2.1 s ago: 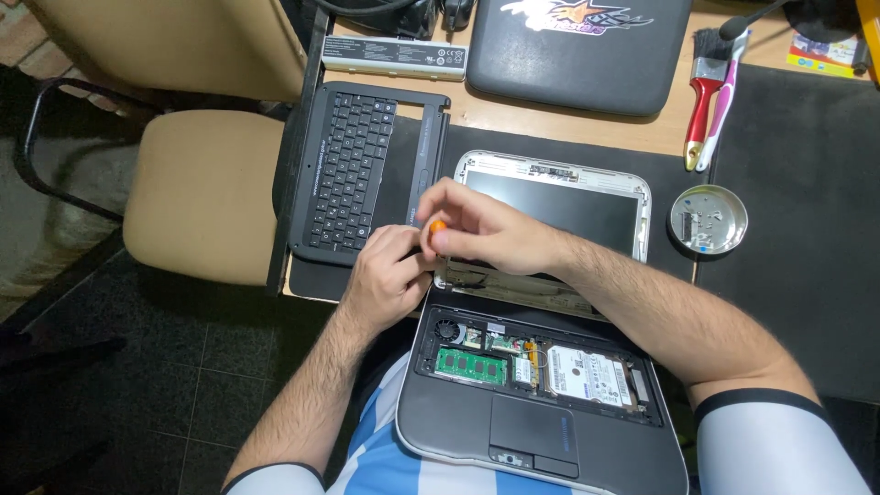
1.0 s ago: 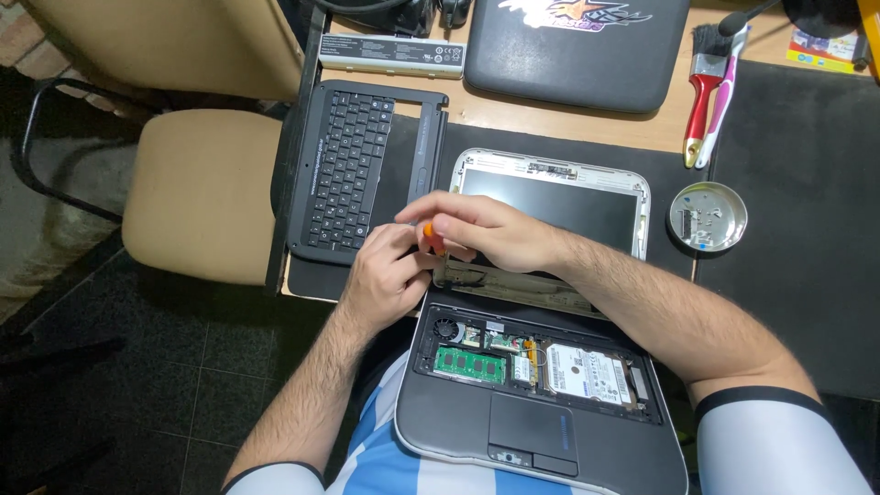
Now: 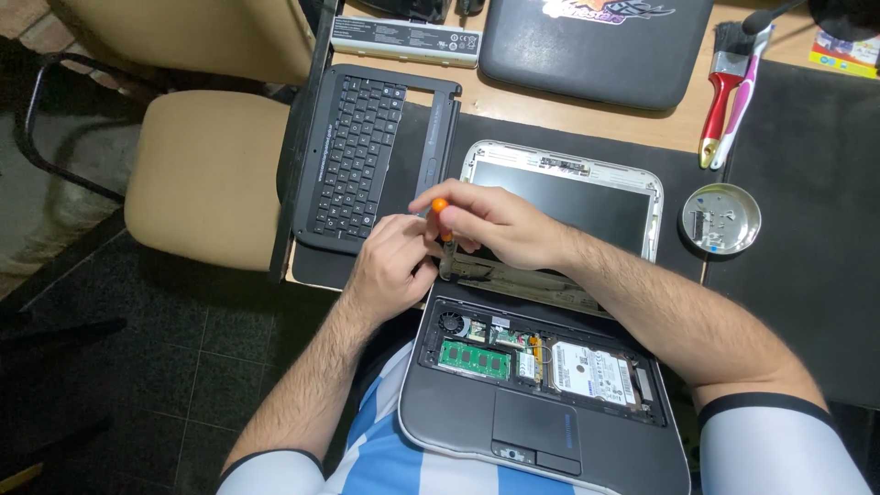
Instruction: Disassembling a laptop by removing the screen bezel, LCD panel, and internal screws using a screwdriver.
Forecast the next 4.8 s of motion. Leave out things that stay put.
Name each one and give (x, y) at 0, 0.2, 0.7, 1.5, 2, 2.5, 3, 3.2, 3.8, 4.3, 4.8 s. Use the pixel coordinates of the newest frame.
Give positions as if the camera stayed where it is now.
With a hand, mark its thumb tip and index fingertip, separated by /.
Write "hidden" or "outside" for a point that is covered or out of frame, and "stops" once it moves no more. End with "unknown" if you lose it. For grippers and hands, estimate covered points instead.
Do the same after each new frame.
orange-handled screwdriver: (444, 224) (452, 210) (751, 184) (876, 232) (840, 261) stops
LCD panel: (558, 219) (558, 219) (558, 219) (558, 219) (558, 219) (556, 221) (572, 240) (578, 249) (578, 237) (585, 241) (593, 246)
partly disassembled laptop: (546, 323) (545, 324) (544, 322) (540, 321) (535, 318) (529, 314) (543, 333) (545, 332) (545, 315) (548, 315) (554, 320)
left hand: (428, 251)/(441, 256) (427, 251)/(441, 256) (433, 254)/(441, 258) (429, 244)/(445, 243) (447, 235)/(449, 215) (449, 247)/(449, 203) (462, 272)/(466, 226) (462, 276)/(464, 232) (462, 260)/(461, 219) (467, 265)/(465, 215) (499, 224)/(502, 166)
right hand: (445, 210)/(415, 209) (459, 191)/(421, 189) (759, 187)/(754, 179) (820, 244)/(845, 236) (778, 268)/(783, 261) (634, 298)/(660, 239) (641, 320)/(661, 267) (649, 322)/(670, 275) (647, 306)/(677, 263) (652, 307)/(701, 252) (692, 254)/(733, 209)

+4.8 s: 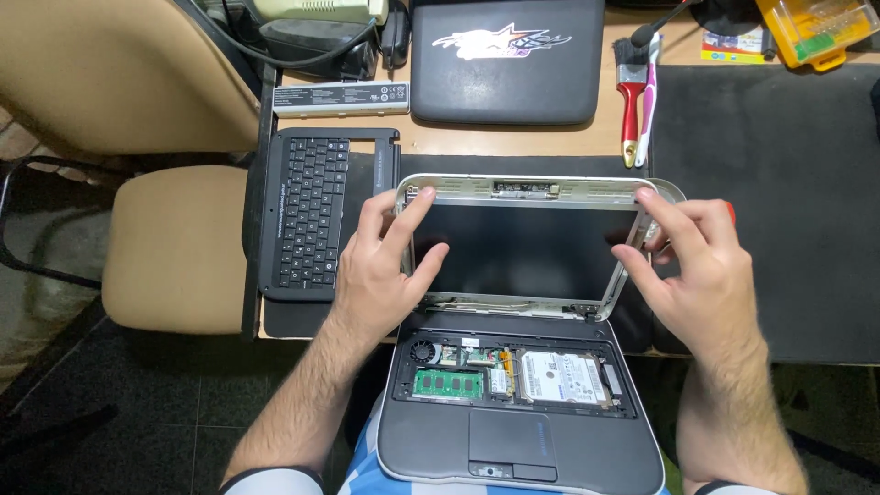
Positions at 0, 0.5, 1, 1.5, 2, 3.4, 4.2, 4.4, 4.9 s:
orange-handled screwdriver: (730, 214) (730, 214) (730, 214) (730, 214) (730, 214) (695, 285) (609, 287) stops
LCD panel: (520, 252) (520, 256) (527, 281) (515, 356) (513, 358) stops
left hand: (440, 246)/(428, 193) (446, 230)/(430, 213) (423, 285)/(433, 249) (420, 311)/(425, 295) (412, 319)/(423, 304) (547, 336)/(535, 310) (531, 304)/(533, 307) stops
right hand: (623, 244)/(643, 197) (606, 239)/(634, 209) (620, 288)/(636, 278) (604, 336)/(606, 330) (604, 341)/(607, 336) (707, 290)/(709, 274) (585, 310)/(623, 271) stops

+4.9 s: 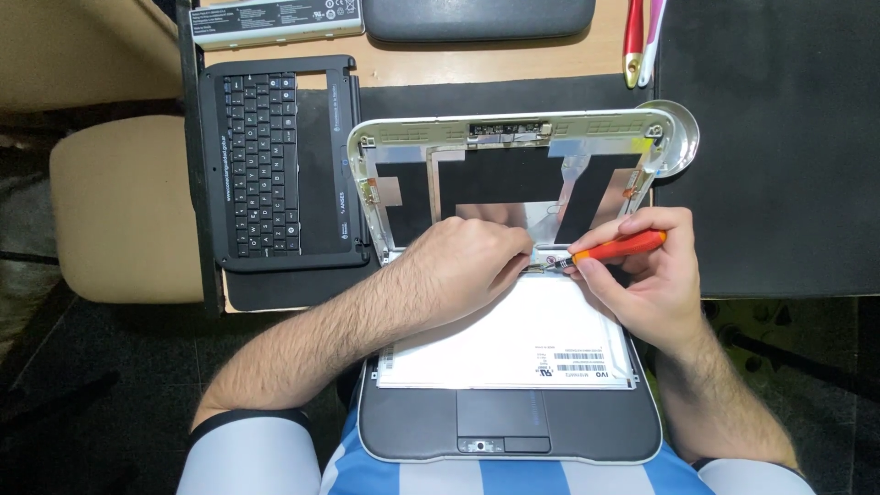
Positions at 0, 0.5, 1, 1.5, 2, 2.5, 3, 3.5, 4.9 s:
orange-handled screwdriver: (612, 250) (612, 251) (613, 255) (611, 256) (603, 256) (599, 258) (599, 261) (707, 232) (618, 255)
left hand: (520, 257)/(521, 259) (520, 258)/(523, 260) (522, 260)/(525, 260) (521, 260)/(526, 255) (522, 261)/(528, 254) (523, 259)/(528, 254) (524, 258)/(529, 253) (519, 266)/(522, 244) (395, 295)/(389, 277)
right hand: (581, 264)/(625, 222) (580, 265)/(624, 231) (578, 267)/(625, 238) (576, 267)/(623, 241) (575, 269)/(617, 241) (574, 270)/(614, 244) (573, 272)/(612, 246) (681, 225)/(726, 188) (620, 304)/(607, 276)

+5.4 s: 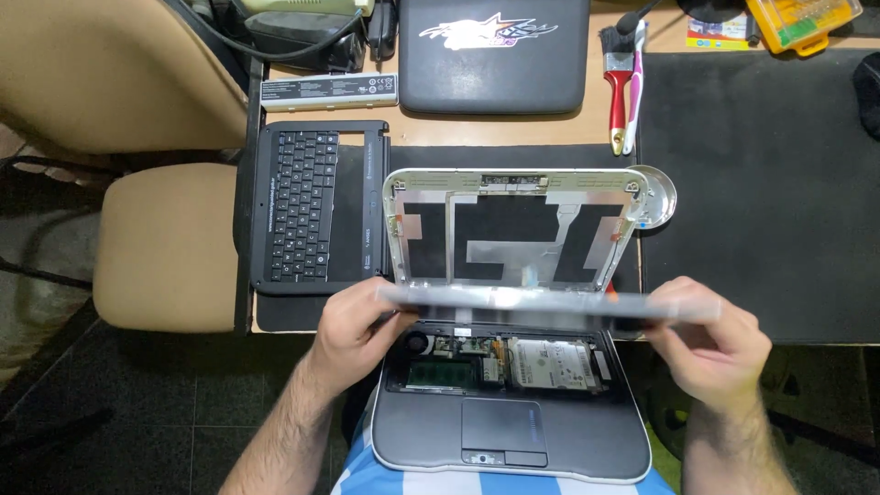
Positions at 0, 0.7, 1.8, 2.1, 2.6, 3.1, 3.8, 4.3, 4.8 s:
LCD panel: (529, 302) (526, 286) (524, 283) (524, 282) (534, 294) (516, 341) (527, 354) (576, 314) (793, 194)
left hand: (413, 312)/(417, 301) (410, 312)/(409, 326) (411, 353)/(432, 291) (407, 338)/(423, 275) (405, 306)/(421, 286) (413, 295)/(405, 290) (411, 300)/(413, 295) (440, 310)/(447, 303) (368, 257)/(369, 257)
right hand: (647, 326)/(648, 311) (638, 314)/(636, 263) (639, 343)/(631, 257) (628, 342)/(625, 267) (623, 306)/(640, 275) (604, 308)/(619, 303) (603, 329)/(615, 304) (652, 367)/(662, 335) (806, 311)/(862, 258)

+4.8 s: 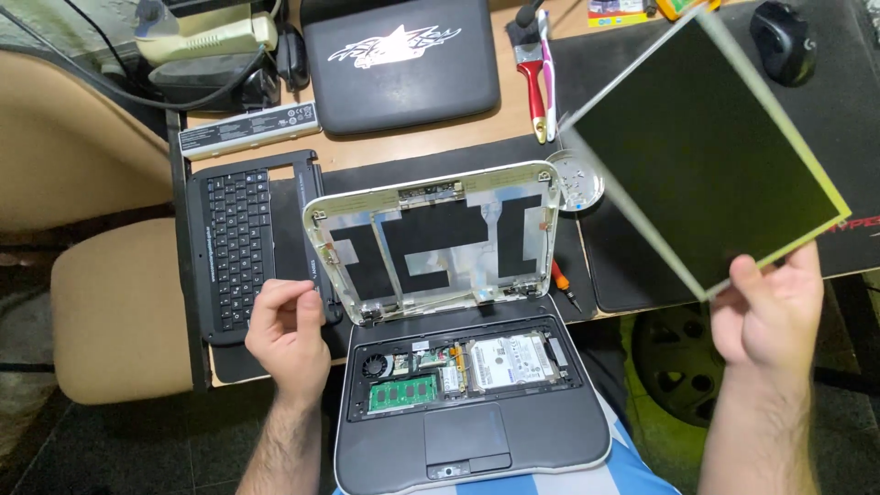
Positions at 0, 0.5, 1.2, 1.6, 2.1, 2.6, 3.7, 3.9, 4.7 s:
LCD panel: (704, 154) (696, 127) (665, 129) (658, 119) (660, 112) (700, 103) (741, 86) (729, 89) (729, 89)
left hand: (309, 290)/(311, 290) (319, 280)/(322, 280) (322, 284)/(326, 282) (325, 285)/(328, 284) (323, 286)/(326, 284) (323, 286)/(326, 284) (324, 286)/(325, 285) (323, 284)/(324, 280) (320, 283)/(340, 256)
right hand: (737, 263)/(779, 202) (709, 191)/(735, 171) (692, 227)/(718, 210) (649, 204)/(667, 166) (632, 202)/(678, 152) (671, 193)/(716, 141) (708, 171)/(759, 116) (688, 179)/(732, 142) (584, 294)/(548, 221)

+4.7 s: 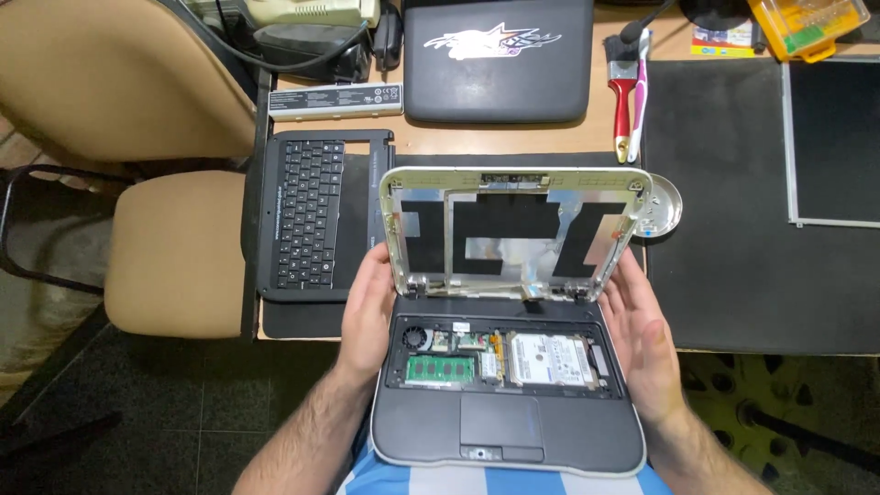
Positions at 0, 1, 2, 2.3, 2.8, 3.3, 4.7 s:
partly disassembled laptop: (503, 316) (498, 264) (502, 250) (501, 241) (497, 240) (496, 241) (494, 214)
left hand: (380, 262)/(401, 240) (386, 217)/(410, 202) (482, 273)/(451, 214) (497, 280)/(453, 198) (496, 273)/(455, 190) (428, 286)/(419, 246) (419, 276)/(417, 277)
right hand: (659, 322)/(619, 243) (583, 297)/(627, 215) (522, 307)/(538, 245) (498, 300)/(519, 224) (497, 290)/(517, 214) (588, 338)/(574, 265) (613, 301)/(612, 262)

